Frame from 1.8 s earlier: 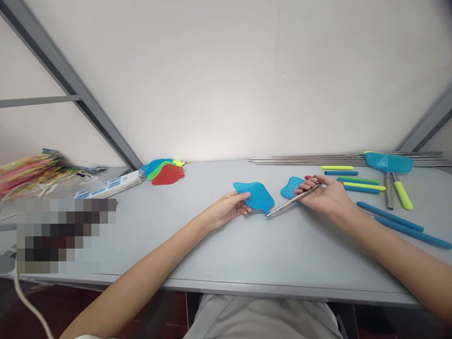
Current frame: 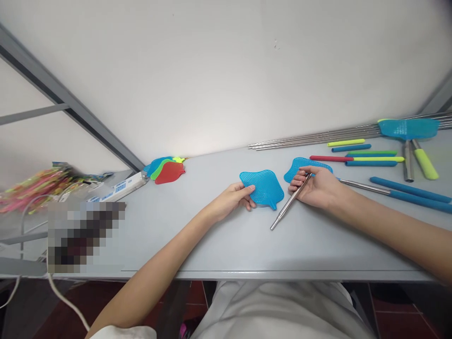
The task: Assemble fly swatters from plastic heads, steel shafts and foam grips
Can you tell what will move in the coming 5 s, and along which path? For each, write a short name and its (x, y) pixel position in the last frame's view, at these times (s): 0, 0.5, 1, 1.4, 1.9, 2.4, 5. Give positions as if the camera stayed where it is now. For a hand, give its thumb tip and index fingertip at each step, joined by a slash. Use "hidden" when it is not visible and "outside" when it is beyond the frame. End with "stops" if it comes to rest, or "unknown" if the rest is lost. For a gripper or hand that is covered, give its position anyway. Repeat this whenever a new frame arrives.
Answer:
blue plastic swatter head: (263, 187) (260, 181) (249, 171) (246, 169) (247, 169) (246, 164) (247, 168)
steel shaft: (291, 202) (291, 193) (306, 166) (310, 164) (308, 165) (310, 161) (310, 165)
left hand: (256, 187)/(255, 196) (255, 189)/(256, 189) (250, 187)/(251, 182) (245, 185)/(245, 182) (247, 187)/(247, 183) (249, 179)/(249, 185) (254, 187)/(263, 193)
right hand: (298, 170)/(309, 174) (305, 165)/(313, 170) (339, 151)/(340, 156) (345, 147)/(345, 153) (343, 149)/(345, 155) (340, 153)/(345, 156) (332, 155)/(340, 161)

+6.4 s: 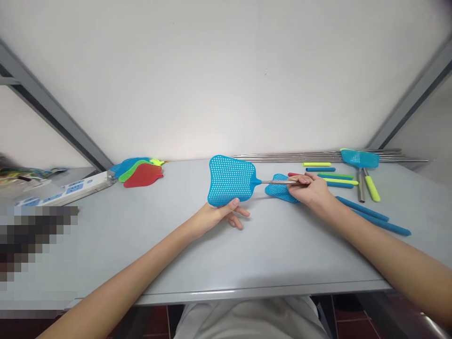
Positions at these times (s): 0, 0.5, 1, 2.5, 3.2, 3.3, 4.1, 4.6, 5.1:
blue plastic swatter head: (232, 180) (226, 189) (220, 205) (235, 215) (236, 216) (235, 215) (230, 208) (220, 204) (219, 206)
steel shaft: (287, 183) (281, 184) (278, 188) (287, 193) (288, 191) (288, 190) (289, 189) (287, 190) (288, 202)
left hand: (240, 200)/(245, 211) (246, 211)/(254, 213) (214, 174)/(237, 183) (241, 201)/(243, 199) (242, 200)/(245, 200) (241, 200)/(244, 200) (234, 194)/(239, 192) (223, 190)/(224, 194) (225, 194)/(226, 199)
right hand: (304, 175)/(311, 181) (296, 177)/(305, 180) (295, 175)/(302, 181) (307, 172)/(310, 187) (313, 166)/(314, 184) (316, 162)/(314, 182) (309, 166)/(316, 183) (311, 169)/(313, 192) (313, 182)/(309, 208)

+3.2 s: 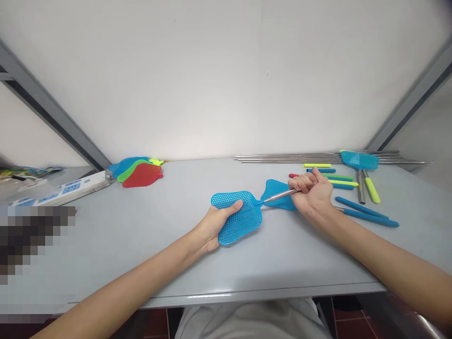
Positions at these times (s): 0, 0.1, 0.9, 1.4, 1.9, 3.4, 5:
blue plastic swatter head: (238, 217) (237, 216) (232, 209) (221, 204) (221, 206) (223, 207) (215, 201)
steel shaft: (290, 192) (290, 191) (291, 190) (290, 192) (291, 203) (291, 204) (286, 176)
left hand: (244, 201)/(247, 201) (243, 201)/(246, 201) (237, 195)/(241, 193) (225, 191)/(226, 194) (227, 195)/(228, 200) (233, 198)/(233, 202) (217, 186)/(211, 196)
right hand: (315, 167)/(316, 185) (318, 163)/(316, 184) (311, 167)/(318, 185) (313, 170)/(316, 194) (316, 184)/(313, 210) (313, 182)/(310, 204) unknown

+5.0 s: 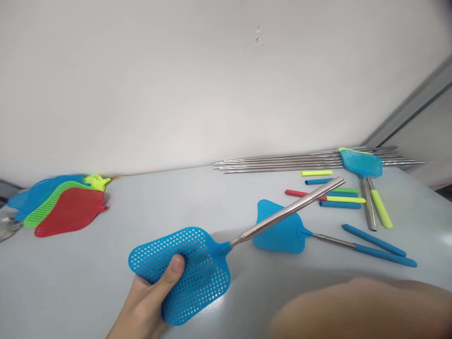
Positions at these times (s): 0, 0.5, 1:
blue plastic swatter head: (185, 273) (173, 275) (165, 268)
steel shaft: (288, 211) (277, 218) (261, 221)
left hand: (184, 256)/(181, 248) (179, 258)/(186, 248) (172, 248)/(176, 240)

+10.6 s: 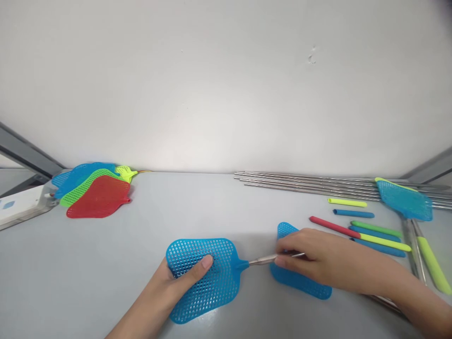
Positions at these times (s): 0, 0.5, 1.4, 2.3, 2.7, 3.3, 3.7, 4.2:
steel shaft: (295, 255) (295, 255) (296, 255) (296, 255) (296, 257) (299, 268) (300, 273) (288, 273)
right hand: (282, 257)/(285, 268) (282, 257)/(284, 268) (281, 258)/(284, 269) (283, 258)/(286, 271) (283, 259)/(289, 272) (279, 267)/(291, 283) (271, 270)/(281, 290) (262, 269)/(271, 290)

